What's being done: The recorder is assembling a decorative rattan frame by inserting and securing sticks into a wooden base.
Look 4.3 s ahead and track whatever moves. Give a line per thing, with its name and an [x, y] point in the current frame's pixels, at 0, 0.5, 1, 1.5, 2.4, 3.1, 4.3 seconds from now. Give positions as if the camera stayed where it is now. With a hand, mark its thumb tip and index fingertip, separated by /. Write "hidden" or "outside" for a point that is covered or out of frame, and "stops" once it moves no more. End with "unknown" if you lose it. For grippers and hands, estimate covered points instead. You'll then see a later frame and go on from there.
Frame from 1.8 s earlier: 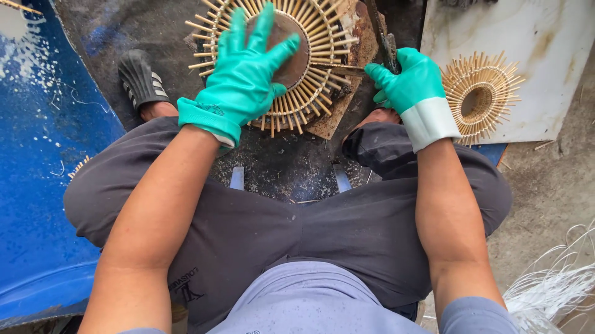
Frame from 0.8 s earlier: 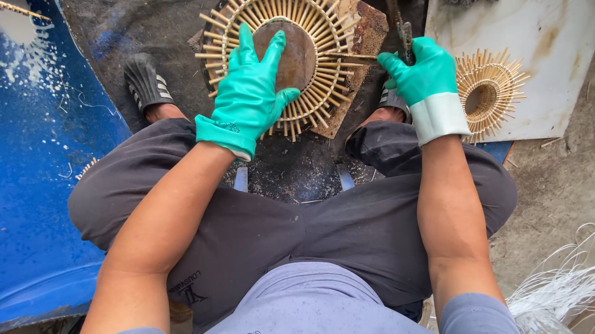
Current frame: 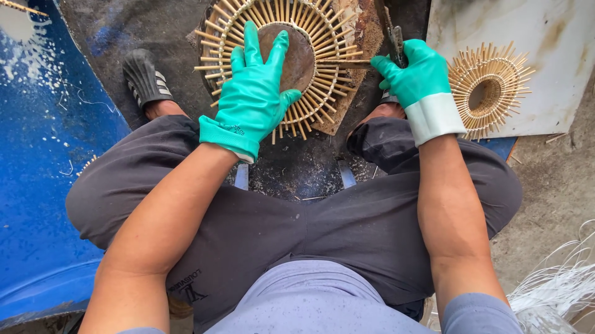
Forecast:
rattan sunburst frame with wooden center disc: [281, 58] [277, 64] [277, 64] [272, 63] [270, 69] [272, 62] [285, 88]
long dark metal blade: [392, 37] [399, 36] [386, 41] [394, 35] [443, 137] [397, 41] [339, 26]
flat wooden stick: [346, 61] [348, 62] [341, 66] [344, 59] [305, 139] [335, 57] hidden
left hand: [296, 99]/[282, 34] [281, 104]/[286, 45] [292, 100]/[279, 33] [291, 101]/[283, 35] [273, 103]/[286, 41] [289, 105]/[287, 31] [287, 102]/[247, 29]
right hand: [376, 59]/[388, 53] [378, 60]/[391, 58] [369, 65]/[380, 58] [373, 57]/[387, 54] [347, 125]/[348, 109] [363, 54]/[381, 44] [311, 41]/[338, 45]

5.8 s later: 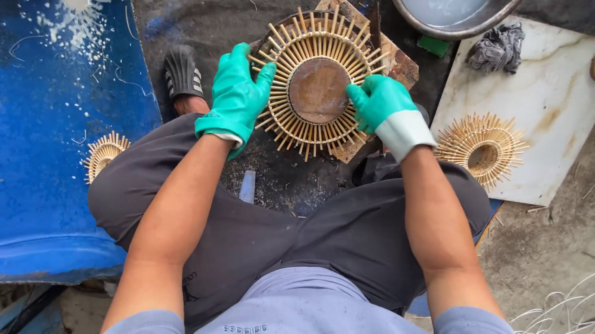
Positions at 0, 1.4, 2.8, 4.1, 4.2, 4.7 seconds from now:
rattan sunburst frame with wooden center disc: [319, 90] [337, 90] [309, 48] [283, 64] stops
long dark metal blade: [377, 46] [377, 46] hidden [357, 56] [358, 54] [363, 64]
left hand: [273, 68]/[251, 50] [244, 69]/[259, 78] [297, 56]/[296, 40] [282, 95]/[305, 47] [281, 93]/[307, 51] [294, 96]/[305, 41]
right hand: [349, 89]/[359, 101] [374, 70]/[367, 84] [440, 49]/[414, 63] [351, 83]/[374, 76] [353, 83]/[370, 74] [365, 72]/[369, 75]

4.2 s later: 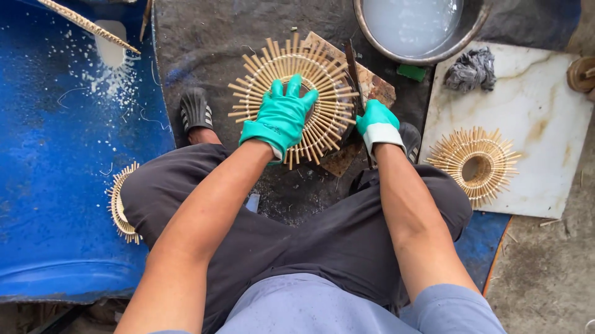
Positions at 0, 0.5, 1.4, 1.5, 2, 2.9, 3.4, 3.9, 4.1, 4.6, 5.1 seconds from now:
long dark metal blade: [358, 95] [364, 103] [423, 123] [453, 157] [371, 194] [363, 185] [362, 182] [367, 179] stops
left hand: [293, 125]/[314, 92] [304, 127]/[311, 84] [303, 122]/[299, 78] [311, 120]/[297, 81] [313, 119]/[308, 90] [311, 121]/[312, 96] [308, 122]/[312, 98] [311, 124]/[313, 106] [310, 123]/[311, 105] [308, 122]/[308, 90] [311, 123]/[307, 94]
right hand: [355, 118]/[369, 110] [365, 109]/[369, 112] [422, 141]/[425, 120] [436, 175]/[456, 142] [375, 174]/[373, 159] [371, 164]/[365, 153] [369, 163]/[361, 152] [370, 161]/[365, 149] [369, 161]/[363, 149] [369, 159]/[361, 148] [375, 161]/[367, 149]

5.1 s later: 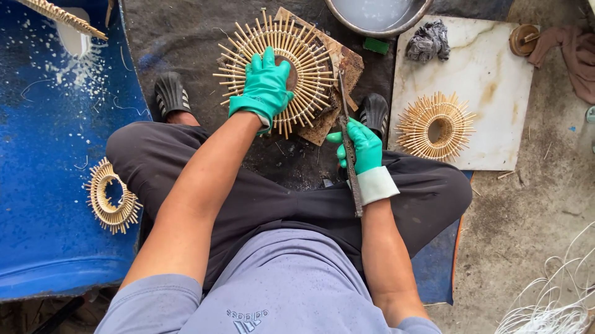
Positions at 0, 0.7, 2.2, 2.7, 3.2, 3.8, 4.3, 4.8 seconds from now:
left hand: [291, 96]/[284, 68] [287, 98]/[286, 69] [291, 106]/[292, 58] [294, 103]/[292, 60] [291, 106]/[292, 60] [285, 107]/[290, 59] [291, 105]/[293, 66] [286, 106]/[292, 66]

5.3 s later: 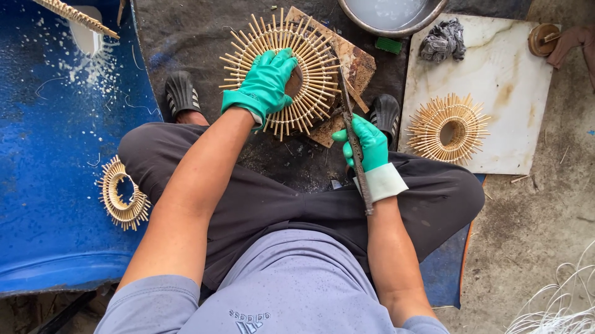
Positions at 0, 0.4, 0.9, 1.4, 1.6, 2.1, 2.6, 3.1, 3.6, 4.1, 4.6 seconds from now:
rattan sunburst frame with wooden center disc: [282, 76] [287, 73] [293, 78] [293, 80] [293, 80] [291, 80] [291, 79] [291, 81] [289, 83] [288, 83] [283, 79]
long dark metal blade: [353, 140] [357, 143] [360, 148] [361, 149] [364, 147] [362, 146] [361, 145] [361, 147] [364, 143] [359, 138] [359, 140]
left hand: [289, 103]/[294, 57] [301, 97]/[302, 61] [303, 104]/[304, 59] [300, 104]/[305, 61] [298, 105]/[306, 62] [304, 108]/[308, 69] [303, 109]/[307, 69] [301, 108]/[297, 58] [296, 111]/[298, 62] [293, 113]/[299, 68] [297, 107]/[281, 59]

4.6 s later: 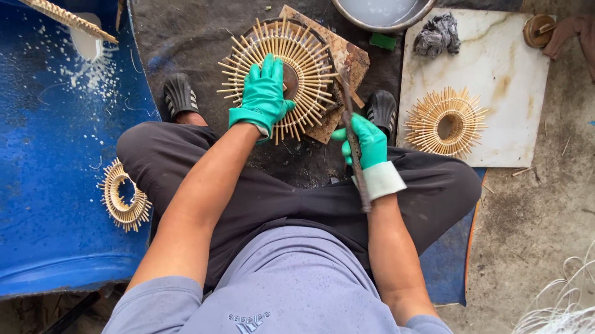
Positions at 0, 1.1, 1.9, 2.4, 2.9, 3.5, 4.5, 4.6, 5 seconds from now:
rattan sunburst frame with wooden center disc: [278, 80] [277, 83] [291, 82] [291, 84] [288, 86] [287, 87] [287, 85] stops
long dark metal blade: [354, 139] [351, 137] [363, 147] [361, 148] [366, 149] [359, 149] [351, 149] [353, 149] [357, 145]
left hand: [292, 107]/[275, 60] [285, 114]/[282, 63] [306, 107]/[306, 68] [305, 110]/[307, 73] [299, 113]/[300, 68] [301, 108]/[299, 68] [298, 108]/[290, 63] stops
right hand: [358, 120]/[348, 113] [357, 118]/[347, 111] [367, 127]/[356, 123] [365, 127]/[352, 122] [367, 129]/[356, 124] [361, 127]/[349, 123] [357, 129]/[346, 122] [361, 127]/[350, 122] [361, 125]/[351, 120]

